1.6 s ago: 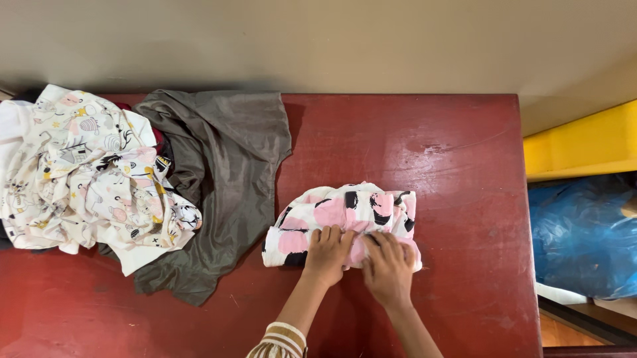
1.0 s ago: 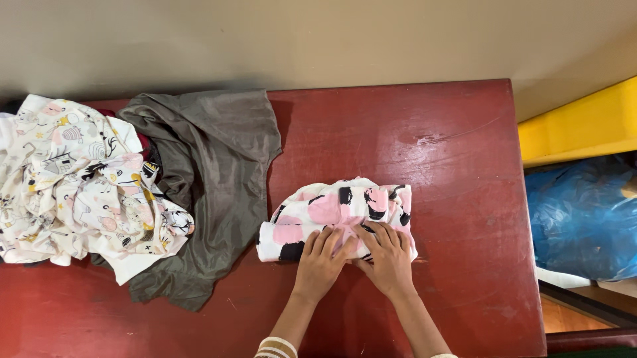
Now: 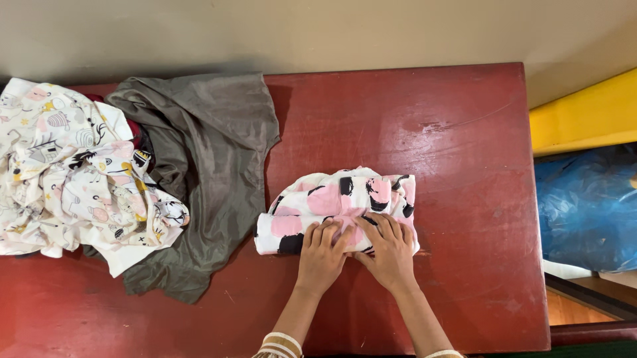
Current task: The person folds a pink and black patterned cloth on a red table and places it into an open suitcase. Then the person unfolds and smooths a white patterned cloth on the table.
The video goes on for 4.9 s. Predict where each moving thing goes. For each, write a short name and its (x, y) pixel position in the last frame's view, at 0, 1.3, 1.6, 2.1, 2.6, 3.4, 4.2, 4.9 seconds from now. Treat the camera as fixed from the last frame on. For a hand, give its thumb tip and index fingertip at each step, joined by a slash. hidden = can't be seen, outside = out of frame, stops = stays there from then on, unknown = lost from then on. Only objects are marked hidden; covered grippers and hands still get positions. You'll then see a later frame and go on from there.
pink and black patterned cloth: (338, 216) (338, 215) (338, 215) (338, 215) (338, 215) (341, 234) stops
left hand: (345, 249)/(350, 226) (344, 246)/(349, 225) (346, 245)/(348, 225) (347, 248)/(349, 223) (342, 243)/(348, 215) (356, 251)/(338, 220) (342, 247)/(338, 221) (337, 229)/(318, 215)
right hand: (353, 254)/(359, 218) (353, 251)/(358, 216) (352, 252)/(358, 216) (354, 251)/(358, 215) (346, 248)/(357, 215) (350, 242)/(352, 223) (344, 252)/(351, 217) (358, 223)/(365, 209)

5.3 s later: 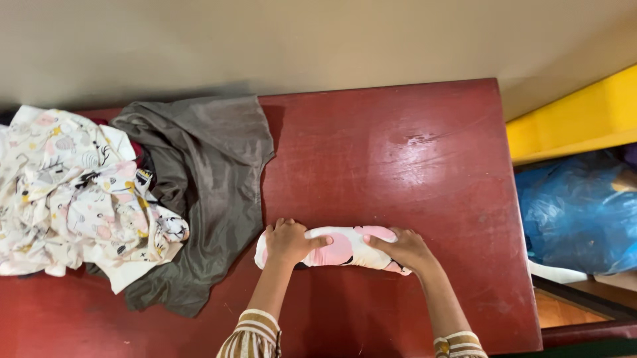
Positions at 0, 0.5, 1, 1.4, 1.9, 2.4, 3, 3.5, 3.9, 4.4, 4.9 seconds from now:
pink and black patterned cloth: (337, 247) (335, 255) (339, 270) (352, 286) (431, 306) outside outside outside outside outside outside
left hand: (333, 242)/(302, 240) (347, 276)/(329, 238) (355, 293)/(344, 256) (361, 313)/(361, 278) (403, 241)/(395, 231) (490, 250)/(513, 303) (507, 299)/(518, 295) (549, 312)/(567, 312) (514, 308)/(535, 311) (488, 316)/(519, 327) (501, 310)/(516, 313)
right hand: (367, 240)/(383, 238) (367, 256)/(379, 250) (423, 256)/(421, 259) (406, 303)/(409, 261) (455, 324)/(454, 310) outside outside outside outside outside outside

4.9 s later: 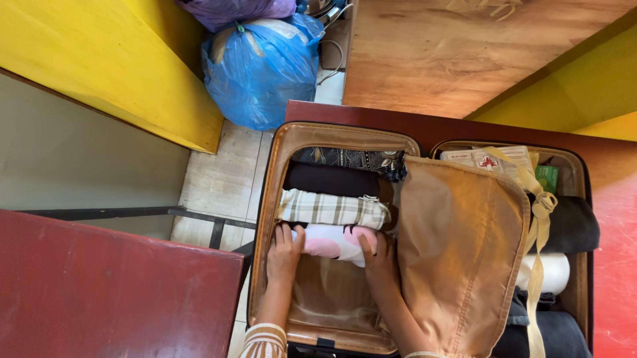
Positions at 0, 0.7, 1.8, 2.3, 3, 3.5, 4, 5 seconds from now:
left hand: (290, 237)/(294, 225) (305, 269)/(297, 235) outside/(207, 340) outside outside outside outside outside
right hand: (371, 255)/(360, 236) (343, 271)/(347, 248) (254, 336)/(248, 308) outside outside outside outside (143, 343)/(126, 314)

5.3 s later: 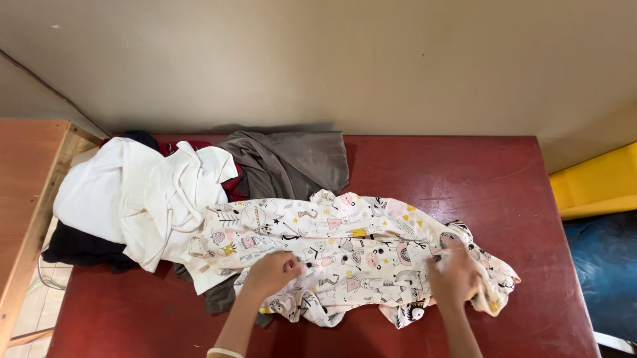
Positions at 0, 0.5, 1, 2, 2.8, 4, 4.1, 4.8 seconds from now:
white cartoon-print shirt: (348, 257) (352, 257) (349, 258) (328, 277) (444, 287) (365, 257) (364, 255) (357, 261)
left hand: (303, 277)/(292, 269) (301, 281)/(302, 258) (323, 267)/(318, 248) (384, 334)/(363, 289) (426, 308)/(441, 277) (311, 276)/(294, 255) (326, 271)/(312, 248) (355, 279)/(339, 248)
right hand: (430, 257)/(451, 239) (442, 273)/(453, 258) (479, 280)/(494, 273) (414, 267)/(403, 256) (544, 302)/(559, 294) (465, 274)/(481, 269) (464, 278)/(472, 280) (472, 310)/(457, 284)

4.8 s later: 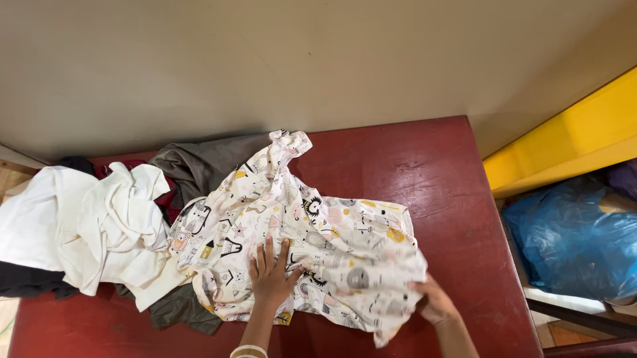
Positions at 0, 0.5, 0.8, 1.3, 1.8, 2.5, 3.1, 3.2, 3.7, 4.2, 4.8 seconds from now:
white cartoon-print shirt: (299, 251) (298, 241) (301, 240) (296, 237) (300, 237) (302, 234) (314, 260) (314, 259) (317, 256) (315, 255) (316, 248)
left hand: (303, 269)/(286, 241) (301, 268)/(283, 241) (302, 315)/(297, 289) (265, 268)/(262, 266) (289, 274)/(277, 273) (229, 269)/(229, 263) (248, 280)/(243, 277) (236, 253)/(232, 242) (227, 209)/(216, 195) (237, 196)/(232, 200) (228, 190)/(228, 192)
right hand: (408, 283)/(400, 260) (472, 258)/(484, 241) (390, 312)/(390, 294) (375, 291)/(387, 284) (361, 293)/(371, 278) (430, 275)/(425, 260) (442, 284)/(439, 281) (432, 250)/(432, 248) (397, 214)/(405, 208) (400, 207)/(410, 206) (405, 202)/(403, 191)

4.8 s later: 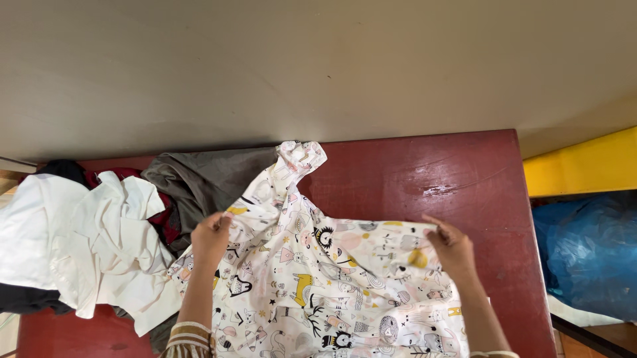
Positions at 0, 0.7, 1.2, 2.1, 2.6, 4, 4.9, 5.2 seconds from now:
white cartoon-print shirt: (323, 286) (336, 236) (341, 240) (345, 269) (353, 276) (357, 280) (359, 289) (359, 287)
left hand: (227, 216)/(228, 217) (219, 204)/(201, 182) (309, 343)/(302, 319) (274, 334)/(274, 321) (270, 317)/(247, 282) (291, 338)/(257, 309) (248, 289)/(240, 279) (239, 255)/(229, 239)
right hand: (428, 237)/(426, 223) (463, 202)/(470, 178) (431, 308)/(429, 298) outside (428, 330)/(444, 307) (527, 337)/(531, 337) (490, 280)/(501, 263) (489, 241)/(485, 229)

